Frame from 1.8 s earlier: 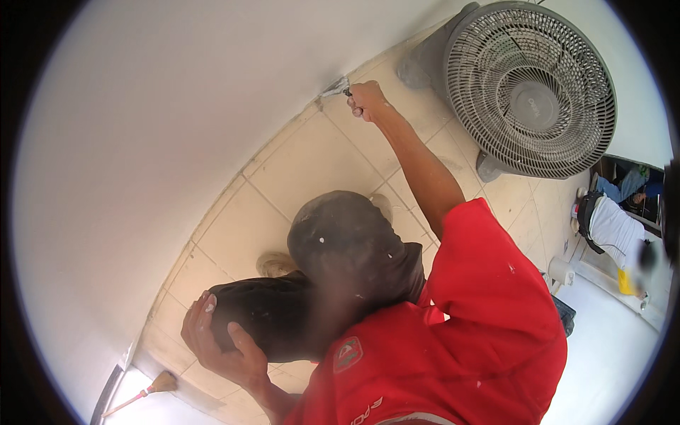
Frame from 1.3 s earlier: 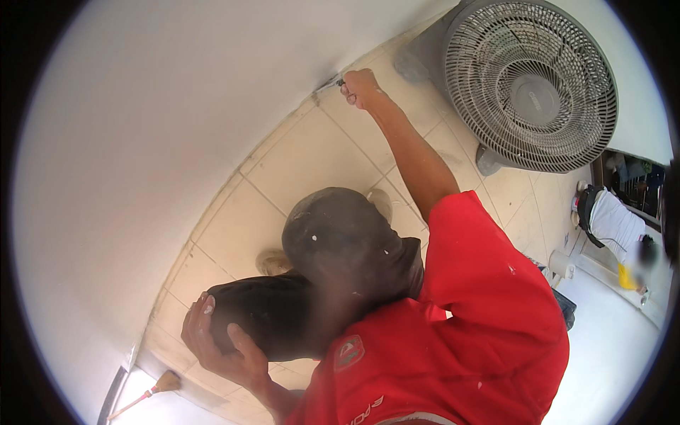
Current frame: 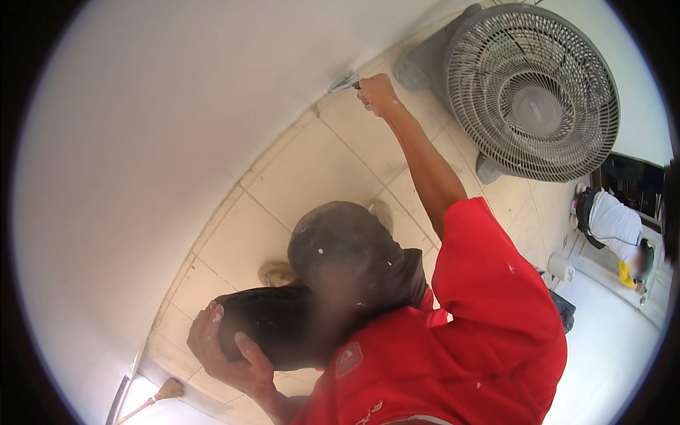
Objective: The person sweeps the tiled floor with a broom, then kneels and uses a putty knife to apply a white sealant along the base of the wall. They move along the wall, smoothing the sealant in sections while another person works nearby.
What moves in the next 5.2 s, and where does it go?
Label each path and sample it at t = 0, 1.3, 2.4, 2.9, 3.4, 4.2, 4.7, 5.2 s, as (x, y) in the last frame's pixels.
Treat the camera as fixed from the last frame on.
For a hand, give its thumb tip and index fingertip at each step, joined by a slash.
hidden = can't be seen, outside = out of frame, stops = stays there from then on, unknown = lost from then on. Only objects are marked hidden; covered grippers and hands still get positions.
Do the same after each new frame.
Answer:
metal putty knife with black handle: (350, 84) (356, 76) (370, 95) (368, 96) (369, 93) (384, 58) (388, 50) (383, 81)
left hand: (238, 332)/(219, 310) (241, 343)/(220, 320) (244, 349)/(222, 325) (248, 352)/(224, 327) (250, 351)/(224, 331) (253, 354)/(227, 330) (252, 351)/(228, 330) (250, 347)/(227, 323)
right hand: (362, 87)/(364, 89) (369, 73)/(372, 74) (366, 108)/(366, 118) (364, 107)/(361, 114) (370, 102)/(367, 108) (395, 51)/(402, 50) (400, 44)/(406, 47) (381, 92)/(381, 95)

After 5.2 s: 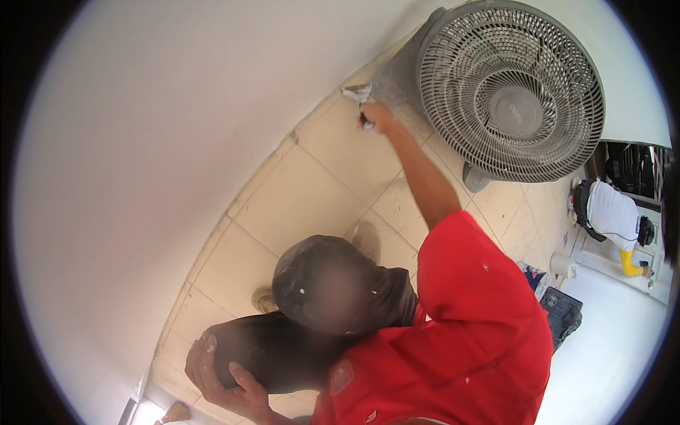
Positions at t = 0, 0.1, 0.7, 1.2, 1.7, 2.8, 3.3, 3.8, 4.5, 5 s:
metal putty knife with black handle: (360, 100) (352, 119) (329, 123) (340, 117) (336, 117) (352, 144) (501, 226) (546, 195) (553, 181) (540, 213)
gray round floor fan: (504, 95) (504, 95) (504, 95) (504, 95) (504, 95) (504, 95) (504, 95) (504, 95) (509, 92) (525, 128)
left hand: (234, 365)/(212, 343) (234, 364)/(212, 341) (233, 372)/(214, 352) (234, 369)/(213, 348) (235, 373)/(213, 351) (236, 372)/(215, 350) (347, 270)/(349, 229) (416, 34)/(394, 31) (404, 27)/(406, 35) (451, 65)/(448, 66)
right hand: (359, 111)/(359, 114) (348, 129)/(346, 134) (318, 130)/(311, 141) (330, 120)/(324, 129) (325, 119)/(321, 127) (357, 159)/(365, 163) (479, 227)/(474, 232) (537, 187)/(531, 181) (537, 183)/(534, 175) (544, 209)/(542, 200)

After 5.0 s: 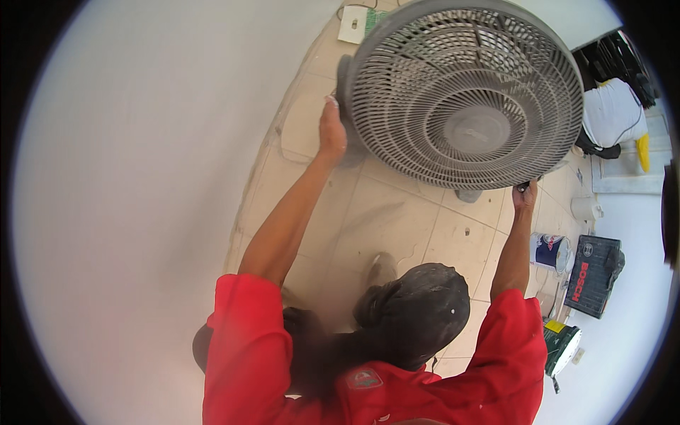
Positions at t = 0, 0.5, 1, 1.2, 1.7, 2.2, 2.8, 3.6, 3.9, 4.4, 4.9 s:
metal putty knife with black handle: (530, 182) (556, 217) (391, 179) (313, 168) (282, 157) (293, 146) (287, 141) (292, 103) (288, 103) (288, 102) (291, 97)
gray round floor fan: (464, 101) (482, 105) stops
left hand: (328, 98)/(337, 94) (368, 108)/(372, 101) (338, 228)/(323, 228) (225, 331)/(206, 300) (200, 339)/(187, 311) (195, 338)/(185, 313) (196, 329)/(185, 307) (202, 332)/(187, 308) (203, 335)/(184, 312) (202, 330)/(182, 306) (201, 328)/(178, 302)
right hand: (533, 175)/(529, 165) (541, 208)/(534, 211) (368, 222)/(367, 223) (318, 177)/(311, 187) (288, 169)/(285, 177) (297, 155)/(296, 164) (288, 154)/(284, 158) (302, 93)/(308, 95) (292, 92)/(303, 92) (293, 85)/(304, 80) (294, 84)/(306, 82)

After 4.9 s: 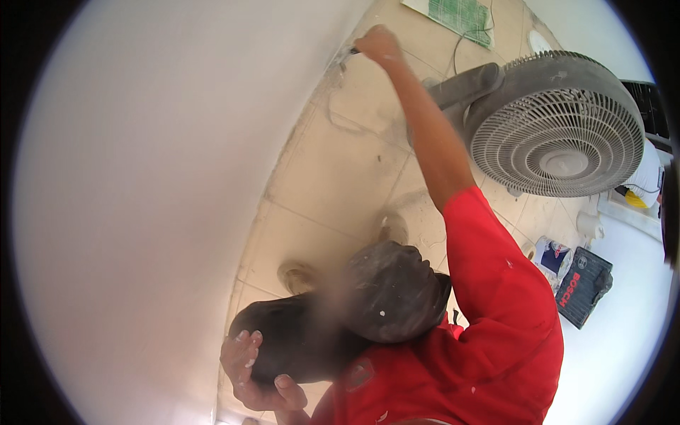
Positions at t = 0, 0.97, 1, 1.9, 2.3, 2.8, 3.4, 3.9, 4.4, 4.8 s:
metal putty knife with black handle: (346, 54) (354, 49) (345, 55) (351, 46) (355, 37) (363, 25) (366, 21) outside (374, 46) (331, 120)
left hand: (283, 374)/(246, 350) (277, 372)/(246, 347) (278, 372)/(246, 346) (276, 372)/(241, 347) (273, 373)/(244, 346) (269, 361)/(237, 336) (256, 344)/(226, 318) (250, 337)/(218, 310) (252, 352)/(223, 329) (259, 381)/(231, 358)
right hand: (355, 41)/(366, 40) (365, 49)/(376, 47) (360, 49)/(372, 48) (360, 37)/(370, 39) (368, 28)/(377, 34) (377, 12)/(386, 17) (377, 6)/(388, 5) outside (370, 63)/(363, 70) (326, 139)/(322, 150)

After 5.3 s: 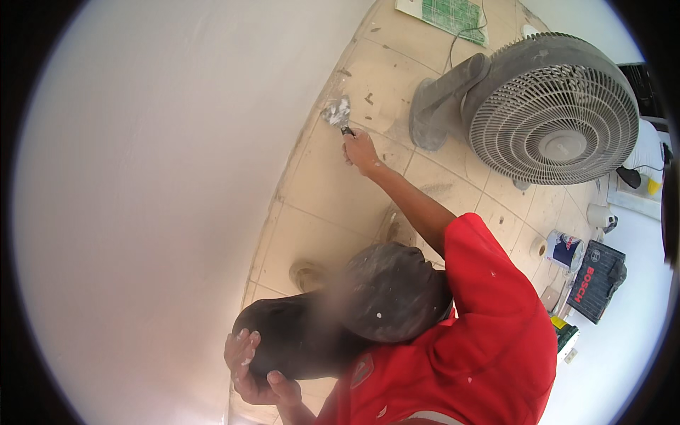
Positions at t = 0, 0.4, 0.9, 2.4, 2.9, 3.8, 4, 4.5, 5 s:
metal putty knife with black handle: (340, 120) (333, 105) (339, 96) (339, 70) (351, 46) (359, 116) (334, 192) (298, 273) (308, 314)
left hand: (273, 373)/(253, 351) (277, 376)/(255, 351) (274, 373)/(252, 349) (272, 358)/(251, 333) (271, 348)/(246, 324) (272, 363)/(244, 339) (277, 385)/(248, 367) outside outside
right hand: (348, 135)/(346, 143) (338, 115)/(344, 122) (360, 98)/(364, 102) (354, 61)/(360, 64) (361, 37)/(369, 42) (367, 139)/(364, 144) (349, 203)/(356, 207) (314, 268)/(321, 257) (313, 302)/(317, 291)

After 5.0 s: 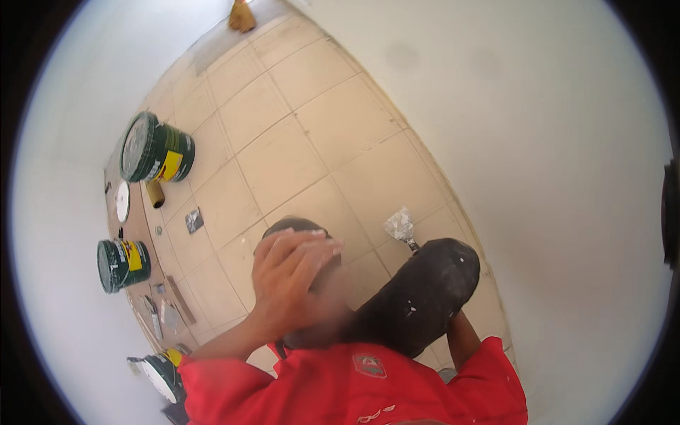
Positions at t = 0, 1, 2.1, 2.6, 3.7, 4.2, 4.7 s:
metal putty knife with black handle: (405, 234) (297, 60) (272, 83) (106, 151) (151, 308) stops
left hand: (333, 271)/(336, 253) (229, 146)/(231, 134) (208, 131)/(205, 127) (147, 180)/(156, 183) (168, 311)/(175, 318) (220, 395)/(221, 391) (159, 414)/(163, 417)
right hand: (419, 254)/(421, 259) (327, 71)/(324, 64) (312, 80)/(317, 89) (153, 146)/(163, 156) (152, 264)/(165, 260) (106, 278)/(113, 286) (132, 114)/(140, 126)

